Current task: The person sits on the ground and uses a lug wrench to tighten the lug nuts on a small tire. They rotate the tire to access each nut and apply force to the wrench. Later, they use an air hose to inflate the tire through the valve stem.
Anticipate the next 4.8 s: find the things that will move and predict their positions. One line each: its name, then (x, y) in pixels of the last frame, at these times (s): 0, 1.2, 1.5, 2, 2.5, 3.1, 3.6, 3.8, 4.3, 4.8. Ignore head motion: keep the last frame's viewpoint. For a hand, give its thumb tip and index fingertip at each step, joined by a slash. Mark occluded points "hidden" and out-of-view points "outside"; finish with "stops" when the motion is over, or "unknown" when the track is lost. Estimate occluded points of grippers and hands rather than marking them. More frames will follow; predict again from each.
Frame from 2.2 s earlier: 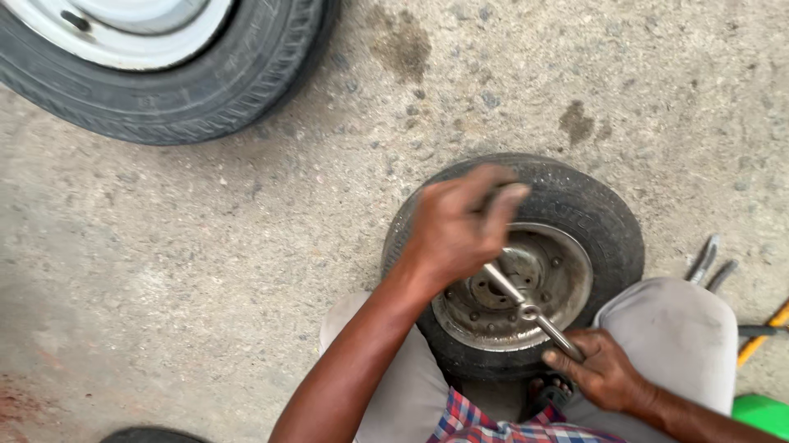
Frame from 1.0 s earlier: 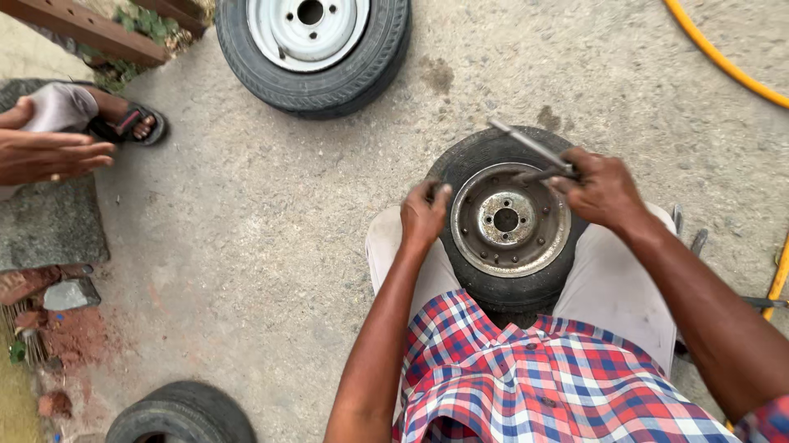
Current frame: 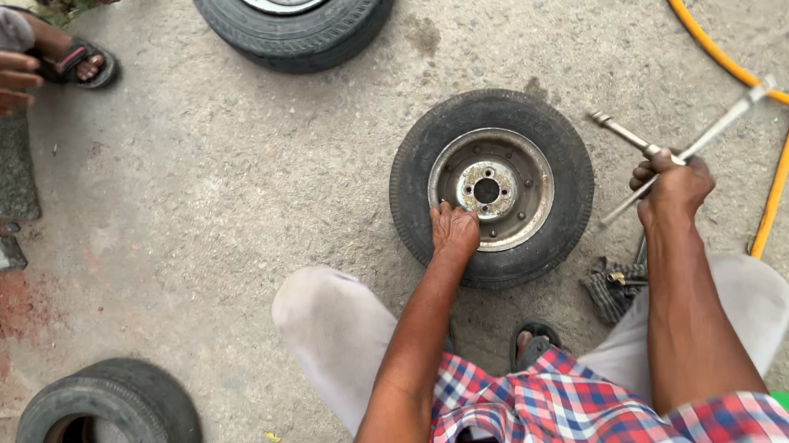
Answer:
small black tire on rusty rim: (489, 190) (485, 199) (486, 191) (494, 200) (507, 205) (503, 201) (504, 206) (508, 206) (487, 211) (487, 186)
metal T-shaped lug wrench: (672, 161) (621, 179) stops
left hand: (471, 217)/(468, 223) (474, 212)/(483, 203) (472, 211)/(476, 209) (431, 169)/(397, 152) (451, 160)/(408, 142) (443, 163)/(407, 149) (447, 166)/(409, 153) (448, 166)/(410, 153) (445, 181)/(424, 166) (510, 212)/(491, 200)
right hand: (660, 152)/(662, 152) (544, 173)/(593, 151) (544, 171)/(595, 148) (488, 214)/(492, 198) (470, 227)/(487, 202) (477, 232)/(492, 210) (463, 217)/(494, 212) (472, 229)/(496, 218) (536, 191)/(559, 177) (549, 164)/(591, 149)

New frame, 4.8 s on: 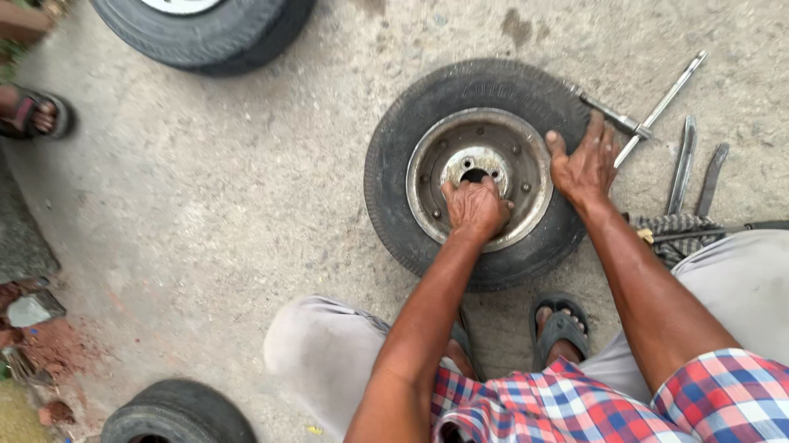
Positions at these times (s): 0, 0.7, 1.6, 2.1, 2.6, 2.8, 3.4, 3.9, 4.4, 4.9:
small black tire on rusty rim: (477, 178) (478, 199) (474, 193) (475, 186) (463, 197) stops
yellow air hose with inflator wand: (752, 226) (752, 226) (752, 226) (752, 226) (752, 226) (752, 226) (775, 206) (762, 362) (682, 111) (527, 146)
left hand: (508, 205)/(485, 191) (427, 174)/(390, 162) (425, 188)/(367, 159) (463, 231)/(463, 224) (492, 253)/(461, 218) (486, 254)/(461, 219) (488, 254)/(461, 230) (499, 250)/(471, 222) (502, 258)/(469, 225) (506, 261)/(472, 227)
right hand: (549, 141)/(600, 114) (514, 217)/(523, 195) (497, 237)/(501, 235) (491, 228)/(485, 224) (501, 216)/(494, 195) (698, 151)/(701, 135) (740, 202)/(760, 211) (706, 150)/(711, 153) (693, 90)/(692, 97) (529, 117)/(510, 144)

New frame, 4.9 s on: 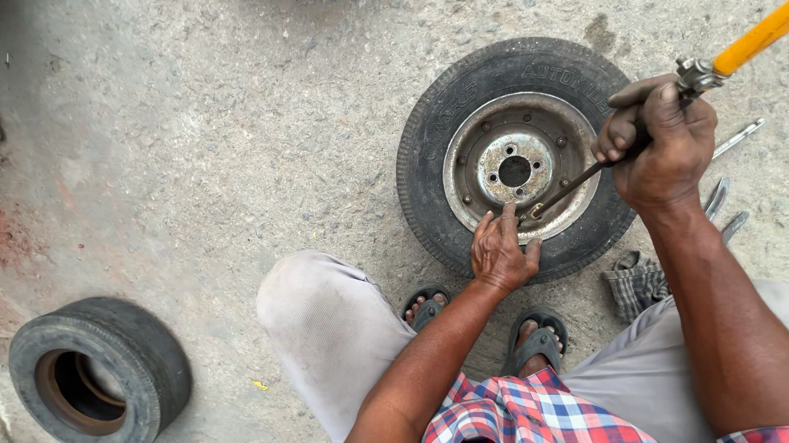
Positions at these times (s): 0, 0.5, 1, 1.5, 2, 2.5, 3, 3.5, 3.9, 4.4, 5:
yellow air hose with inflator wand: (660, 117) (652, 139) (630, 165) (636, 162) (629, 153) (614, 164) (617, 178) (616, 147) (583, 180) (585, 206) (604, 161)
left hand: (535, 242)/(509, 201) (537, 244)/(512, 202) (528, 241)/(509, 206) (532, 239)/(515, 205) (531, 241)/(513, 208) (529, 242)/(511, 210) (530, 239)/(512, 210) (523, 232)/(512, 211) stops
right hand: (664, 86)/(621, 114) (615, 125)/(586, 140) (569, 166)/(563, 172) (574, 159)/(566, 166) (561, 158)/(555, 168) (549, 172)/(546, 181) (552, 183)/(546, 185) (550, 158)/(547, 167) (529, 193)/(525, 195) (535, 194)/(530, 195) (541, 173)/(537, 177)

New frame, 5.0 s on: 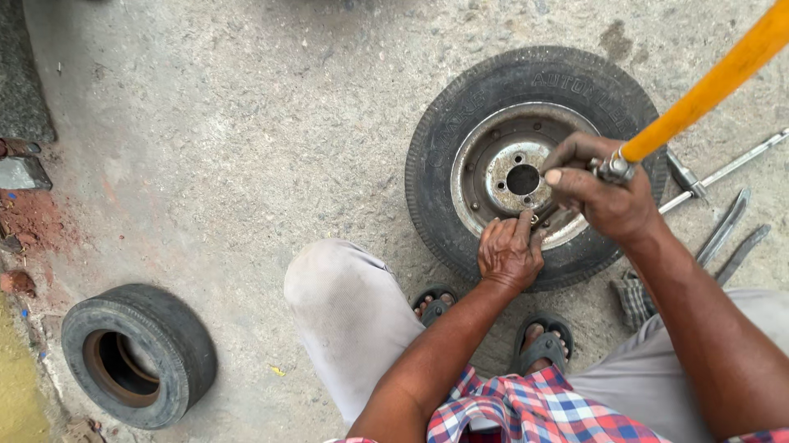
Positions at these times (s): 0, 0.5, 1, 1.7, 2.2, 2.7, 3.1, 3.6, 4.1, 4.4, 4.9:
small black tire on rusty rim: (528, 175) (528, 175) (528, 175) (528, 175) (528, 175) (549, 170) (546, 164) (547, 167) (517, 175) (534, 158) (544, 163)
metal T-shaped lug wrench: (697, 188) (697, 188) (697, 188) (697, 188) (697, 188) (697, 188) (697, 188) (697, 188) (711, 181) (738, 157) outside
yellow air hose with inflator wand: (610, 171) (598, 190) outside outside outside stops
left hand: (539, 237)/(529, 213) (542, 235)/(529, 212) (537, 227)/(527, 208) (531, 221)/(526, 215) (534, 221)/(552, 212) (543, 219)/(549, 216) (541, 214)/(550, 216) (470, 155)/(405, 132) (452, 177)/(389, 154) (461, 161)/(397, 136) (473, 158)/(408, 135)
right hand: (552, 180)/(548, 184) (547, 189)/(540, 189) (776, 165)/(778, 160) (753, 296)/(780, 310) outside (614, 192)/(705, 134) (616, 183)/(701, 125) (623, 198)/(716, 148) (663, 185)/(705, 159) (718, 171)/(775, 159) outside/(784, 120)

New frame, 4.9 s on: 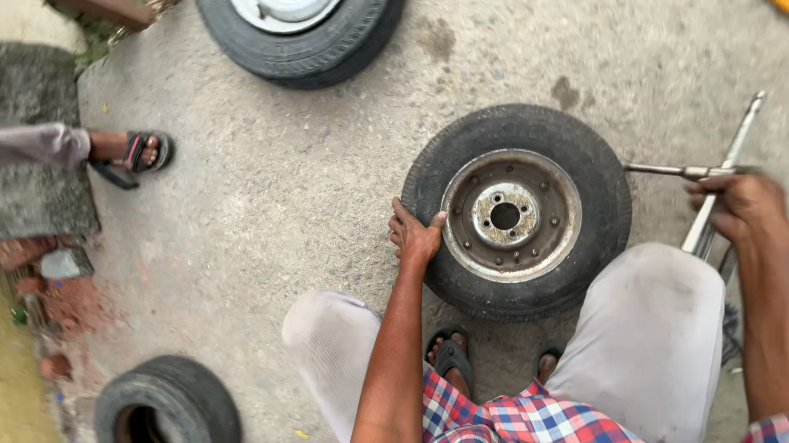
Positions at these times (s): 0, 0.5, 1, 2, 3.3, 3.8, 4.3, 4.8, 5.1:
small black tire on rusty rim: (510, 215) (511, 226) (509, 246) stops
metal T-shaped lug wrench: (722, 174) (618, 209) (503, 205) (501, 228) (490, 229) (502, 227) (509, 226) (566, 227) (560, 227)
left hand: (446, 214)/(391, 198) (442, 199)/(407, 175) (458, 225)/(451, 210) (437, 227)/(442, 243) (401, 214)/(418, 214) (415, 196)/(427, 201) (475, 274)/(476, 265) (517, 257)/(514, 244) (502, 222)/(501, 216)
right hand: (701, 175)/(697, 168) (597, 226)/(595, 199) (511, 209)/(489, 196) (543, 220)/(559, 192) (535, 214)/(578, 204) (555, 222)/(583, 194) (504, 228)/(495, 224) (564, 236)/(553, 224) (560, 234)/(556, 212)

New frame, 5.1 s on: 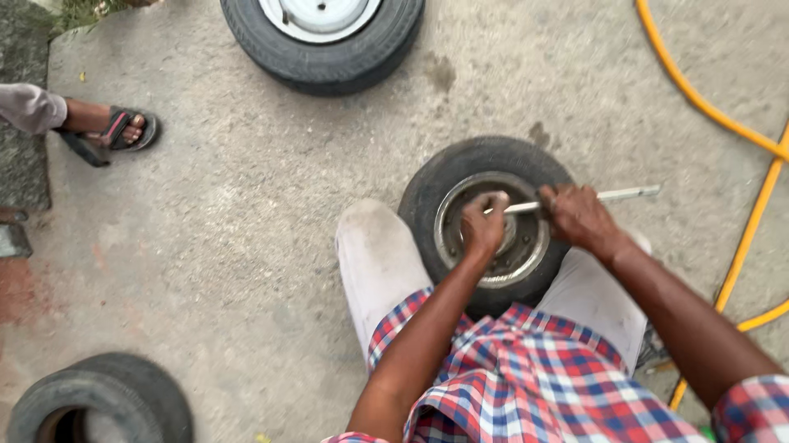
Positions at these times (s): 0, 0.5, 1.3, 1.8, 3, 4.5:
metal T-shaped lug wrench: (549, 204) (563, 209) (567, 204) (566, 207) (574, 221) (563, 223)
left hand: (505, 194)/(501, 193) (486, 156)/(495, 170) (526, 121)/(522, 130) (540, 117)/(531, 122) (563, 285)/(545, 286) (553, 199)/(528, 187)
right hand: (547, 213)/(544, 195) (601, 219)/(631, 219) (601, 237)/(600, 239) (587, 241)/(598, 248) (580, 229)/(545, 230) (601, 277)/(600, 262)

